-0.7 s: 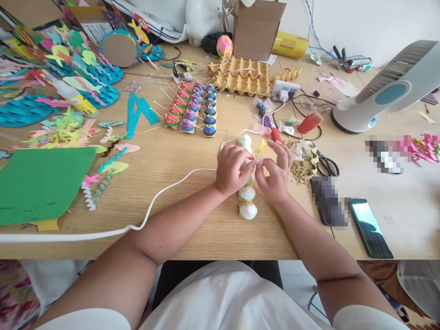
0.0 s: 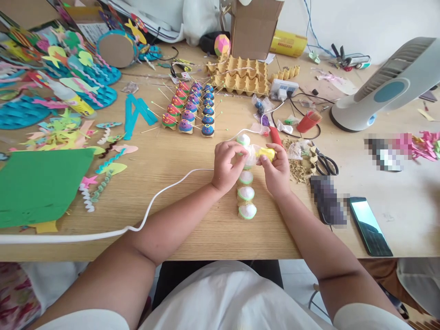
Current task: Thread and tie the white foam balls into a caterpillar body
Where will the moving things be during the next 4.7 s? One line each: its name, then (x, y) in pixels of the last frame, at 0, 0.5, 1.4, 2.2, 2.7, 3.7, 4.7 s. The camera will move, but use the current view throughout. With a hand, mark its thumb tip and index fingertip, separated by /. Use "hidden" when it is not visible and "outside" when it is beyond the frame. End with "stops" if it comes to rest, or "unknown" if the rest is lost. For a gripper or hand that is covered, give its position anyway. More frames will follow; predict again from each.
small clear bag of yellow clay: (262, 154) (263, 154) (263, 157) (273, 148) (265, 159) hidden hidden
left hand: (247, 153)/(245, 153) (249, 155)/(248, 155) (256, 161)/(256, 155) (240, 144)/(239, 146) (238, 141)/(235, 146) (260, 164)/(253, 159) (262, 168)/(258, 161)
right hand: (260, 156)/(265, 146) (263, 154)/(267, 153) (264, 156)/(267, 162) (282, 146)/(274, 152) (269, 155)/(269, 149) (259, 159)/(258, 164) (261, 156)/(257, 170)

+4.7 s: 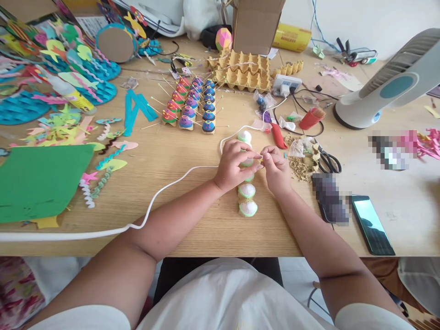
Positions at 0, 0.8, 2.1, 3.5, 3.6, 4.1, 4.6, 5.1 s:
row of white and green foam balls on a carton strip: (247, 177) (247, 177) (247, 167) stops
left hand: (263, 165)/(259, 159) (253, 157)/(255, 153) (240, 143)/(241, 138) (240, 142)/(242, 138) (241, 143)/(242, 138) (248, 149)/(247, 144) (247, 149)/(248, 146) (253, 152)/(253, 147)
right hand: (263, 153)/(258, 167) (258, 155)/(258, 161) (256, 153)/(257, 161) (308, 189)/(307, 190) (288, 179)/(286, 181) (270, 144)/(267, 150) (260, 145)/(259, 148) (260, 148)/(253, 155)

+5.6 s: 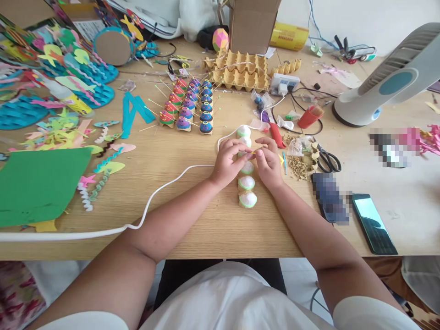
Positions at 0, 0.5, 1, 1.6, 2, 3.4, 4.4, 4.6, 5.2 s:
left hand: (252, 153)/(251, 151) (249, 149)/(247, 152) (251, 152)/(249, 149) (249, 149)/(246, 152) (246, 147)/(245, 155) (242, 145)/(245, 148) (232, 142)/(234, 136) stops
right hand: (257, 150)/(248, 158) (250, 153)/(250, 151) (256, 149)/(252, 156) (249, 153)/(249, 149) (248, 153)/(248, 153) (253, 150)/(251, 150) (257, 147)/(256, 153) stops

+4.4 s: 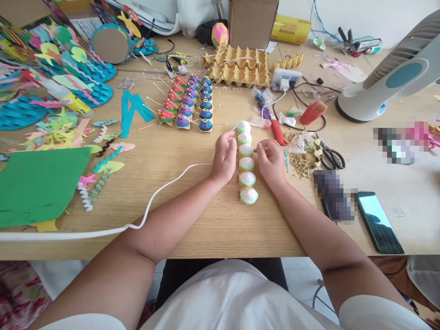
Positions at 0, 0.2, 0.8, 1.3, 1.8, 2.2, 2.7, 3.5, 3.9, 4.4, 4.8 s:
left hand: (232, 140)/(234, 133) (234, 137)/(237, 132) (234, 137)/(236, 133) (230, 133)/(237, 129) (229, 131)/(236, 129) (230, 136)/(234, 132) (231, 137)/(234, 132) (251, 150)/(251, 146) (254, 151)/(252, 151) (249, 146)/(247, 150) (248, 147)/(247, 151)
right hand: (258, 144)/(257, 150) (257, 145)/(256, 151) (257, 145)/(258, 152) (257, 143)/(256, 149) (257, 144)/(257, 149) (256, 142)/(257, 149) (254, 145)/(255, 149) (259, 143)/(255, 158) (256, 147)/(253, 162) (248, 150)/(246, 147) (248, 151)/(246, 148)

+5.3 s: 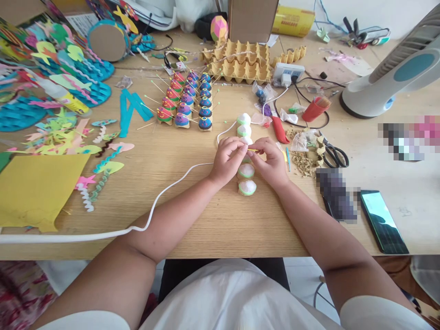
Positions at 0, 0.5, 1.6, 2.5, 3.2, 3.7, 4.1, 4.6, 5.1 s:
right hand: (246, 151)/(245, 150) (251, 149)/(252, 155) (256, 145)/(250, 159) (244, 155)/(243, 144) (253, 146)/(251, 149) (254, 143)/(252, 151) (254, 135)/(253, 145) (254, 146)/(255, 149) (254, 149)/(253, 156)

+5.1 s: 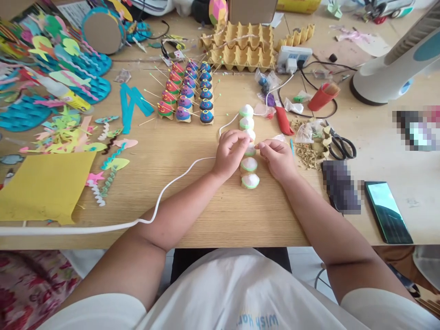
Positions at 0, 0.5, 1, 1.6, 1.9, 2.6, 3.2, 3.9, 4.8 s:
left hand: (251, 137)/(251, 143) (259, 147)/(256, 145) (255, 143)/(251, 143) stops

